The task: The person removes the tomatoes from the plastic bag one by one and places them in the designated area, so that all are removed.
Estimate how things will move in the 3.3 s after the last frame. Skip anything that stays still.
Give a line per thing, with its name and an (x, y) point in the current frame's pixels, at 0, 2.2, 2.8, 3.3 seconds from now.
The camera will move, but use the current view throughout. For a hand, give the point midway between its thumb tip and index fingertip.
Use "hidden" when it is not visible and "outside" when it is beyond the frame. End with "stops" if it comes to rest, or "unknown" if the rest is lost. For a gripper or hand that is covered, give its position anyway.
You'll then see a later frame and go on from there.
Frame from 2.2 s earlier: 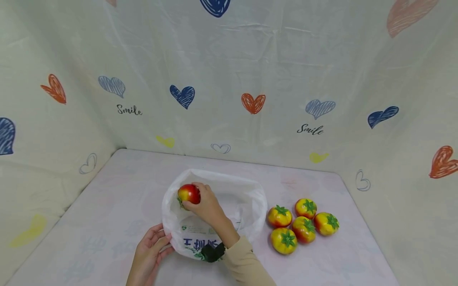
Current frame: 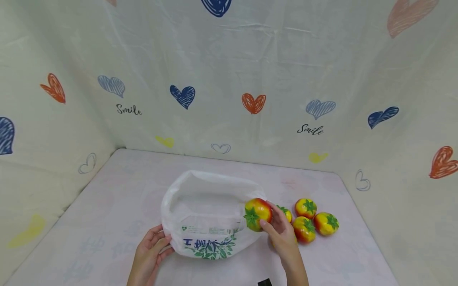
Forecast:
red and yellow tomato: (258, 214) (330, 247) (325, 243) (324, 243)
right hand: (262, 211) (344, 248) (340, 252) (343, 245)

